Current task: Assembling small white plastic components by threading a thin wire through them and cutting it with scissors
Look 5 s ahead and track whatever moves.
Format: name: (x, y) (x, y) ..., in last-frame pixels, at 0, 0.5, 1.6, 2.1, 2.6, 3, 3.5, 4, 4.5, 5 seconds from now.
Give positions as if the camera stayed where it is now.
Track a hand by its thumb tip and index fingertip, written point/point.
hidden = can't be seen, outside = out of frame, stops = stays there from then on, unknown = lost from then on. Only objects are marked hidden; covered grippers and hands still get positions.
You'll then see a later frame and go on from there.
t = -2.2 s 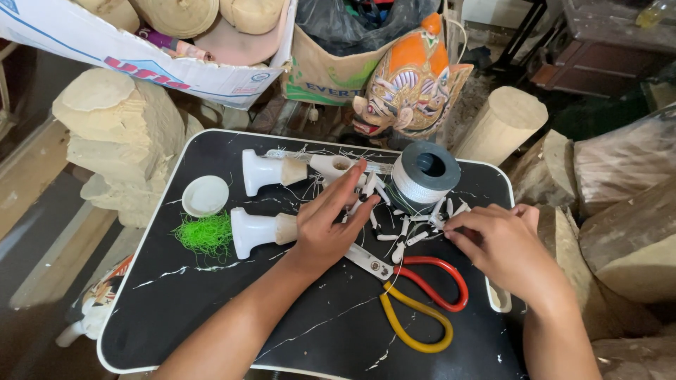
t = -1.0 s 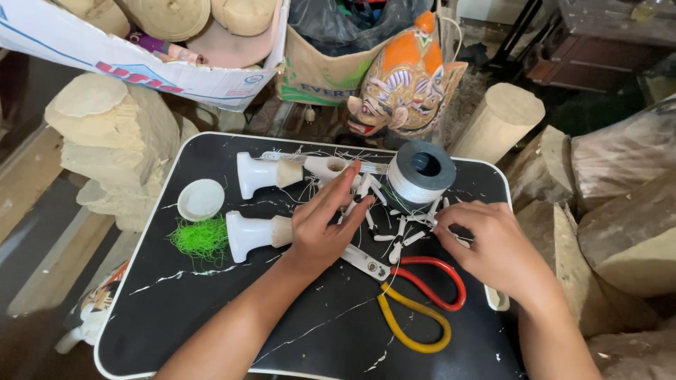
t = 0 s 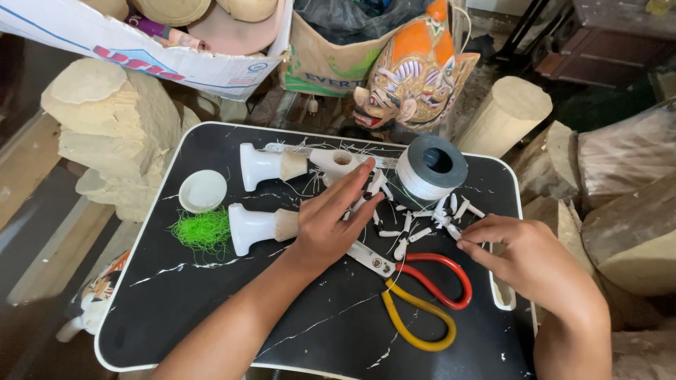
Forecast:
small white jointed puppet arm: (374, 185) (383, 187) (383, 188) (383, 187) (383, 186) (343, 171) (337, 170) (322, 161) (337, 167) (359, 171)
small white jointed puppet arm: (452, 229) (453, 236) (452, 239) (453, 241) (487, 222) stops
left hand: (380, 194)/(365, 169) (384, 199)/(376, 176) (384, 198)/(377, 176) (384, 198)/(377, 175) (384, 197)/(377, 175) (354, 176)/(322, 149) (347, 176)/(313, 149) (332, 167)/(291, 138) (347, 174)/(313, 145) (365, 177)/(340, 146)
right hand: (460, 249)/(455, 248) (458, 259)/(454, 254) (460, 266)/(455, 266) (465, 264)/(457, 259) (443, 265)/(429, 259) (445, 215)/(436, 211) (448, 223)/(443, 209) (467, 211)/(466, 207) (424, 236)/(427, 209) (392, 202)/(375, 197)

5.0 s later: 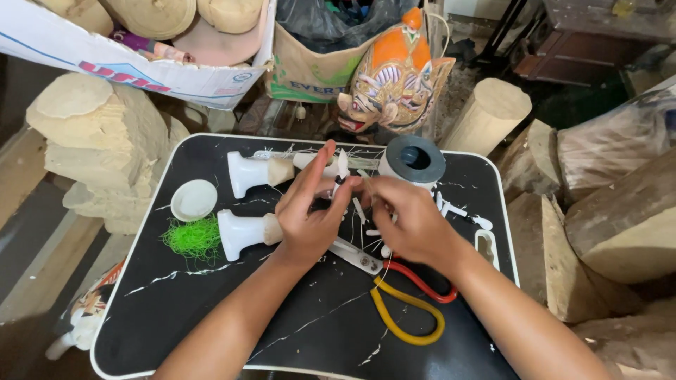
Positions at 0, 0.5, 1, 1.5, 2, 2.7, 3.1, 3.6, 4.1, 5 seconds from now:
small white jointed puppet arm: (341, 172) (327, 164) (325, 164) (321, 165) (327, 168) (326, 168) (305, 154) (334, 163) (362, 180) (370, 187)
thin white thread: hidden hidden hidden hidden hidden hidden (357, 206) (367, 184) (370, 191) (371, 195)
left hand: (348, 178)/(321, 149) (337, 171)/(306, 140) (333, 171)/(300, 139) (328, 172)/(292, 141) (335, 177)/(304, 145) (334, 180)/(305, 148) (317, 167)/(277, 135) (341, 177)/(317, 139) (371, 195)/(361, 158) (380, 201)/(377, 167)
right hand: (375, 202)/(358, 197) (389, 216)/(350, 182) (349, 235)/(339, 194) (358, 225)/(347, 187) (358, 227)/(357, 188) (364, 222)/(351, 203) (372, 207)/(363, 197) (380, 185)/(372, 175) (372, 190)/(368, 179) (374, 189)/(368, 178)

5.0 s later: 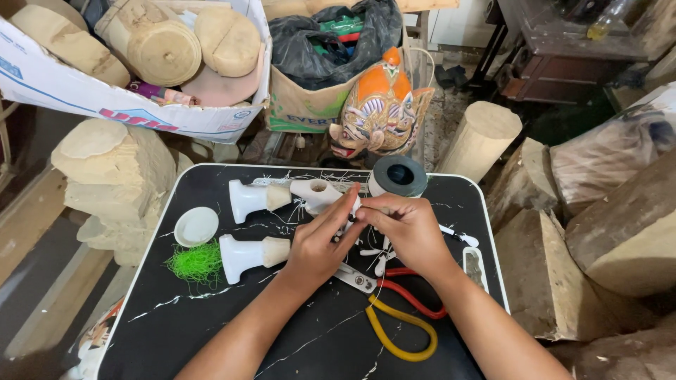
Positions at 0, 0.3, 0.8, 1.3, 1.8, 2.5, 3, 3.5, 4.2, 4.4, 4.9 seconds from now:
small white jointed puppet arm: (355, 208) (361, 200) (371, 190) (377, 187) (364, 199) (366, 203) (377, 201) (374, 201) (370, 204) (362, 204) (360, 206)
thin white thread: (356, 215) (353, 203) (356, 195) (337, 190) (330, 188) (333, 192) (348, 204) (360, 208) (355, 209) (351, 211) (354, 216)
left hand: (365, 220)/(358, 189) (343, 217)/(352, 185) (339, 203)/(344, 200) (288, 191)/(288, 191) (272, 186)/(275, 188) (266, 186)/(267, 185) (306, 207)/(306, 204) (350, 217)/(353, 213) (350, 213)/(354, 209) (342, 214)/(335, 188) (349, 216)/(351, 206)
right hand: (360, 210)/(353, 200) (367, 206)/(361, 196) (375, 197)/(369, 187) (383, 193)/(377, 183) (371, 202)/(363, 195) (374, 201)/(363, 196) (387, 193)/(374, 186) (385, 193)/(372, 189) (380, 204)/(369, 196) (373, 206)/(362, 195) (372, 209)/(361, 198)

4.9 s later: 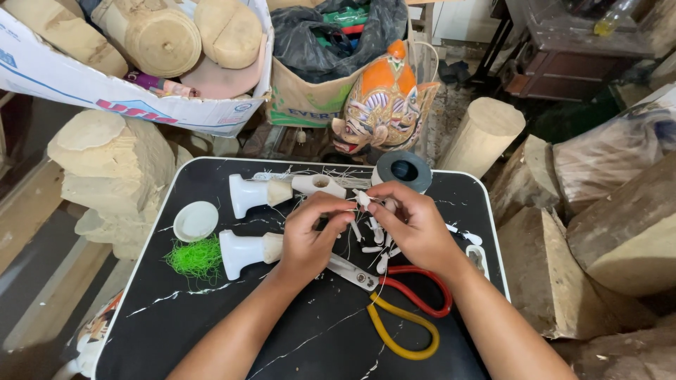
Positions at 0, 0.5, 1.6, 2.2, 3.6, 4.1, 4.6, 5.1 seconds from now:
small white jointed puppet arm: (364, 203) (363, 203) (367, 236) (367, 236) (367, 236) (367, 236) (379, 214) (385, 206)
thin white thread: (356, 212) (355, 214) (349, 216) (361, 217) (358, 217) (363, 213) (372, 202) (372, 204)
left hand: (351, 212)/(354, 202) (353, 211)/(355, 207) (348, 211)/(340, 201) (360, 216)/(354, 209) (357, 215)/(353, 209) (359, 211)/(353, 205) (359, 210)/(364, 200) (351, 209)/(355, 213)
right hand: (374, 206)/(363, 194) (372, 207)/(363, 197) (378, 213)/(364, 185) (368, 224)/(358, 209) (364, 222)/(354, 205) (371, 209)/(363, 206) (387, 193)/(383, 192) (404, 183)/(401, 182)

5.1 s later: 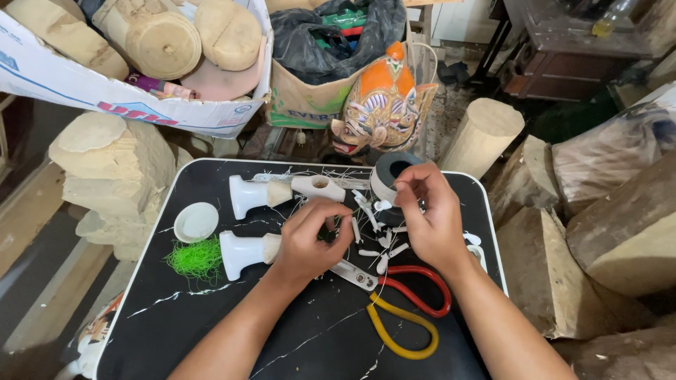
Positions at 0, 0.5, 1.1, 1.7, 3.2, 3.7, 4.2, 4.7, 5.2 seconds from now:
thin white thread: (371, 205) (359, 201) (353, 215) (354, 217) (355, 212) (360, 208) stops
left hand: (350, 210)/(353, 213) (319, 207)/(326, 208) (343, 211)/(345, 214) (345, 212)/(347, 212) (351, 208)/(355, 206) (355, 212)/(354, 201) (350, 210)/(354, 204) stops
right hand: (402, 184)/(399, 183) (401, 185)/(398, 184) (360, 228)/(356, 204) (363, 213)/(359, 212) (364, 207)/(358, 212) (365, 206)/(365, 207) stops

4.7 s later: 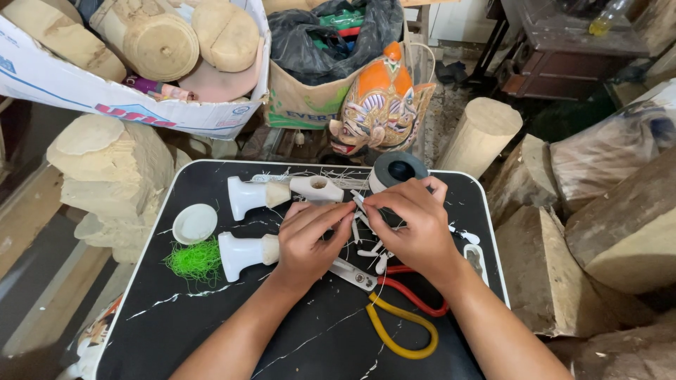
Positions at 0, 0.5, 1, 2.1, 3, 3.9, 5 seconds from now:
white shoulder piece with hole: (317, 189) (317, 189) (317, 189) (321, 193) (333, 200) stops
left hand: (352, 211)/(356, 204) (353, 212)/(357, 205) (351, 212)/(357, 207) (338, 198)/(322, 177) (345, 203)/(350, 186) stops

